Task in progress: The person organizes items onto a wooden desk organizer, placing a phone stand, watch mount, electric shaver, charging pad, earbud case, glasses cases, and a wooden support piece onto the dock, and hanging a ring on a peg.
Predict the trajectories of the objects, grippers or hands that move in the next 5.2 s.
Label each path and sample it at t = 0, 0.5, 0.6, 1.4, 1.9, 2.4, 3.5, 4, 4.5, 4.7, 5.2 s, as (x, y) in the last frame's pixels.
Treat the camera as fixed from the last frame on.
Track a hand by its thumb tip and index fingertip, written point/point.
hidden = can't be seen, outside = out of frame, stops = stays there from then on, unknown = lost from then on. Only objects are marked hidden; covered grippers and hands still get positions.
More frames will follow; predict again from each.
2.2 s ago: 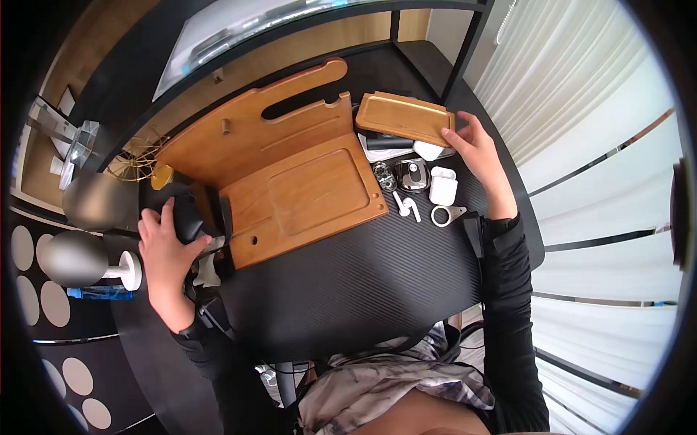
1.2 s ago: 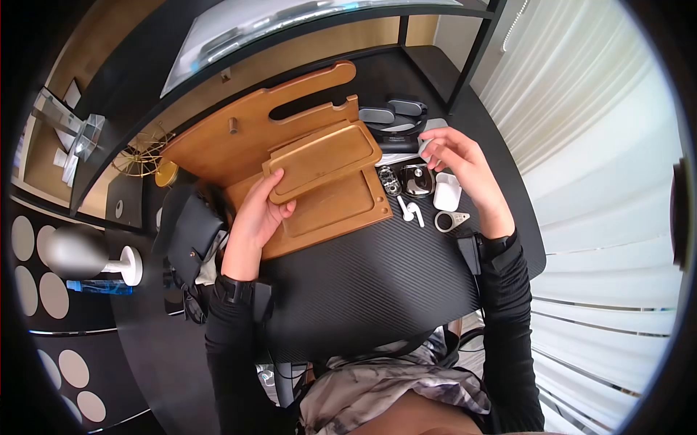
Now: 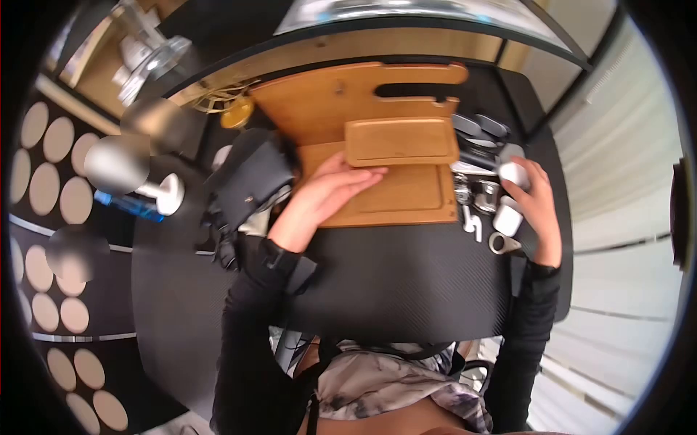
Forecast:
black smartphone: (209, 231) (209, 231) (209, 234) (201, 235) (329, 246) (418, 150) (404, 148) stops
black headphones: (479, 139) (479, 139) (479, 139) (479, 139) (479, 139) (479, 139) (478, 135) (505, 100) (463, 97) (459, 104) (459, 104)
left hand: (362, 171)/(367, 149) (206, 216)/(202, 187) (208, 244)/(202, 210) (212, 237)/(178, 210) (306, 292)/(309, 198) (371, 185)/(373, 148) (362, 167)/(354, 138) (377, 250)/(379, 217) (361, 236)/(386, 215) (361, 238)/(387, 218) (364, 243)/(385, 217)
right hand: (508, 183)/(513, 161) (510, 183)/(513, 159) (509, 183)/(512, 159) (509, 183)/(513, 159) (414, 217)/(390, 197) (449, 143)/(452, 128) (480, 166)/(483, 142) (501, 129)/(506, 123) (465, 138)/(473, 119) (484, 169)/(484, 135) (491, 183)/(487, 164)

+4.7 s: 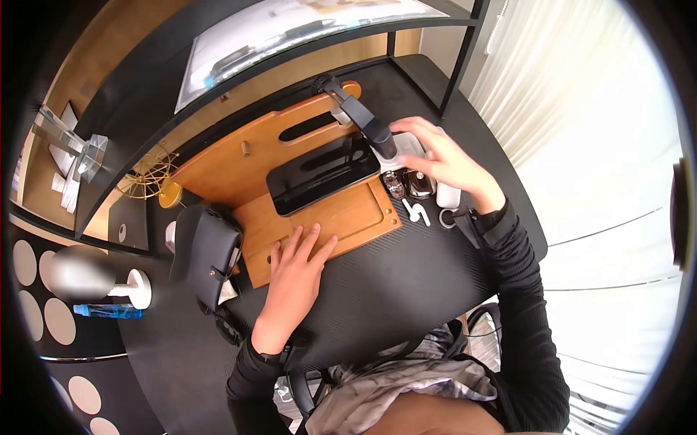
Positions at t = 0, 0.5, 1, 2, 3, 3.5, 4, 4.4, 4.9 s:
electric shaver body: (419, 183) (419, 183) (404, 204) (361, 260) (336, 257) (349, 271) (353, 277) (358, 232) (341, 217)
metal shaver head cap: (393, 185) (393, 185) (393, 185) (393, 185) (410, 193) (349, 257) (353, 270) (362, 234) (343, 233)
left hand: (317, 266)/(332, 240) (322, 270)/(330, 240) (321, 265)/(326, 243) (348, 279)/(352, 242) (352, 281)/(330, 234) (366, 297)/(351, 253) (363, 298)/(351, 253) (338, 271)/(334, 233) (332, 266)/(327, 233)
right hand: (402, 160)/(391, 130) (417, 169)/(408, 153) (399, 208)/(389, 175) (367, 272)/(351, 245) (407, 210)/(406, 186) (353, 277)/(350, 249) (365, 282)/(344, 259) (368, 236)/(360, 222) (410, 179)/(402, 162)

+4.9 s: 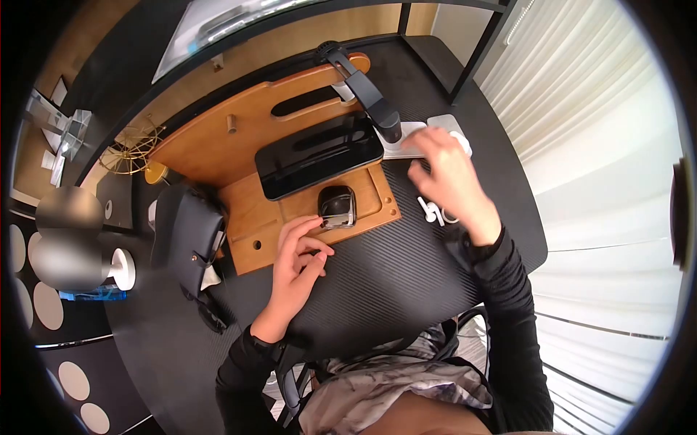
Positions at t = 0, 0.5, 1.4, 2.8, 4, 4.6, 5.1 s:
electric shaver body: (337, 203) (342, 202) (322, 211) (314, 211) (301, 205) (301, 210) (318, 216)
metal shaver head cap: (338, 221) (347, 219) (326, 226) (318, 226) (303, 216) (305, 219) (321, 228)
white magnetic charging pad: (403, 141) (409, 149) (404, 164) stops
flat grey power bank: (443, 125) (443, 125) (443, 125) (433, 137) (346, 189) hidden hidden
left hand: (324, 257)/(321, 220) (339, 249)/(342, 206) (324, 240)/(319, 209) (315, 237)/(310, 211) (298, 226)/(288, 201) (304, 229)/(290, 204) (318, 239)/(306, 212)
right hand: (416, 167)/(409, 147) (417, 168)/(421, 137) (451, 139)/(454, 118) (433, 163)/(445, 128) (374, 234)/(359, 204) (347, 232)/(344, 189) (345, 232)/(342, 191)

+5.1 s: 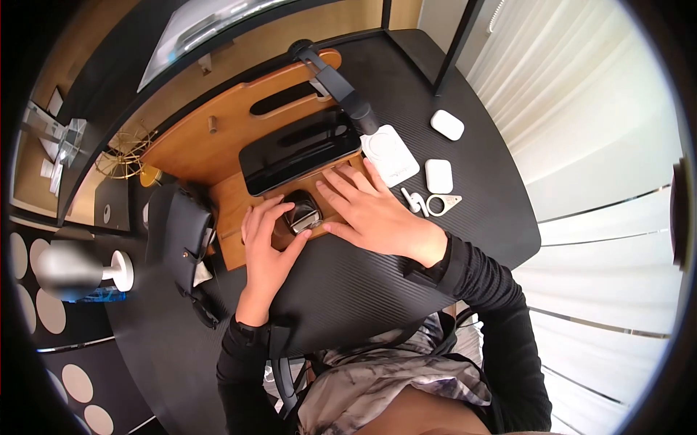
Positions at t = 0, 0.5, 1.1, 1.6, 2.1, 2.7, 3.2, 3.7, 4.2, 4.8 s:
electric shaver body: (302, 210) (345, 256) (353, 268) stops
metal shaver head cap: (306, 222) (351, 268) (360, 279) stops
wide white earbud case: (446, 125) (446, 125) (446, 125) (430, 157) (378, 236) stops
square white earbud case: (439, 176) (434, 174) (316, 239) (301, 243) (305, 260) (319, 246) (323, 233) (332, 240) (324, 241) (321, 240)
white earbud: (411, 201) (411, 201) (411, 201) (411, 201) (407, 198) (383, 196) (332, 233) hidden hidden hidden
white earbud: (420, 202) (420, 202) (420, 202) (420, 202) (417, 201) (397, 191) (350, 225) (352, 242) hidden hidden
left hand: (303, 233)/(290, 207) (341, 279)/(341, 244) (315, 246)/(314, 222) (301, 241)/(308, 226) (308, 248)/(321, 237) (307, 241)/(327, 214) (326, 252)/(319, 206) (336, 262)/(335, 216) (330, 261)/(327, 214) (327, 259)/(322, 211)
right hand: (328, 225)/(325, 184) (427, 189)/(431, 159) (376, 203)/(371, 170) (429, 172)/(421, 144) (413, 203)/(408, 185) (388, 199)/(379, 194) (347, 241)/(337, 238) (354, 255)/(339, 250) (338, 251)/(325, 243) (343, 250)/(328, 244)

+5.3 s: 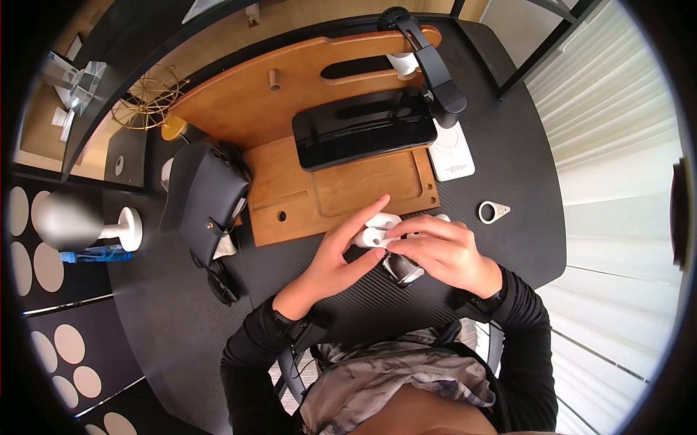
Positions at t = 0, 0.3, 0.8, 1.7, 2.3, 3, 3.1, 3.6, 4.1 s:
wide white earbud case: (432, 233) (432, 233) (432, 233) (432, 233) (432, 233) (431, 240) (432, 238) (378, 203) (373, 201)
square white earbud case: (376, 232) (375, 241) (376, 248) (378, 231) (375, 230) (368, 220) (370, 221) (355, 212) (356, 199)
white earbud: (387, 241) (382, 246) (373, 250) (373, 235) (371, 234) hidden hidden hidden hidden
white earbud: hidden hidden hidden (411, 226) (387, 238) hidden hidden hidden hidden
left hand: (379, 253)/(384, 199) (374, 260)/(391, 205) (381, 264)/(391, 206) (375, 249)/(380, 196) (378, 251)/(374, 192) (379, 247)/(370, 190) (381, 250)/(368, 192) (365, 232)/(347, 187) (367, 222)/(349, 176)
right hand: (403, 248)/(392, 241) (410, 252)/(396, 245) (405, 249)/(389, 244) (409, 235)/(409, 203) (397, 245)/(391, 226) (448, 247)/(422, 231) (448, 246)/(422, 227) (393, 218)/(388, 185) (396, 230)/(382, 198)

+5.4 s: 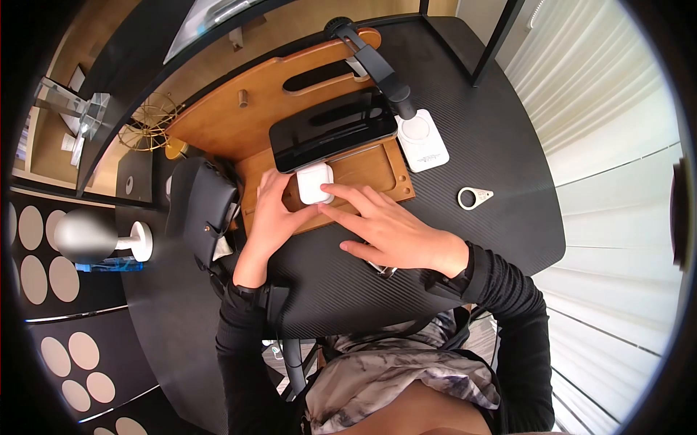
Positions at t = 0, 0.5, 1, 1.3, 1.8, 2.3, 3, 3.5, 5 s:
electric shaver body: (381, 266) (381, 266) (381, 266) (381, 266) (381, 266) (379, 249) (386, 173) (372, 165) (372, 165)
metal shaver head cap: (392, 266) (392, 266) (392, 266) (392, 266) (392, 266) (387, 267) (390, 188) (377, 179) (377, 179)
white magnetic charging pad: (421, 141) (421, 141) (421, 138) (428, 167) (380, 180) (332, 192) (329, 186) (323, 186) (323, 186)
square white earbud case: (314, 183) (307, 173) (312, 168) (310, 170) (310, 170) (310, 170) hidden hidden hidden
black leather glasses case: (204, 210) (204, 210) (204, 210) (204, 210) (204, 210) (204, 210) (204, 210) (204, 210) (335, 245)
left hand: (320, 207)/(303, 175) (312, 189)/(292, 159) (320, 177)/(290, 143) (319, 178)/(291, 143) (305, 190)/(278, 154) (329, 221)/(328, 193) (325, 211)/(324, 196) (305, 224)/(307, 210) (195, 223)/(182, 214)
right hand: (347, 245)/(326, 206) (393, 210)/(383, 189) (423, 170)/(432, 127) (455, 190)/(435, 156) (413, 202)/(377, 174) (375, 261)/(375, 225) (388, 191)/(390, 151) (399, 184)/(392, 145) (361, 234)/(350, 222)

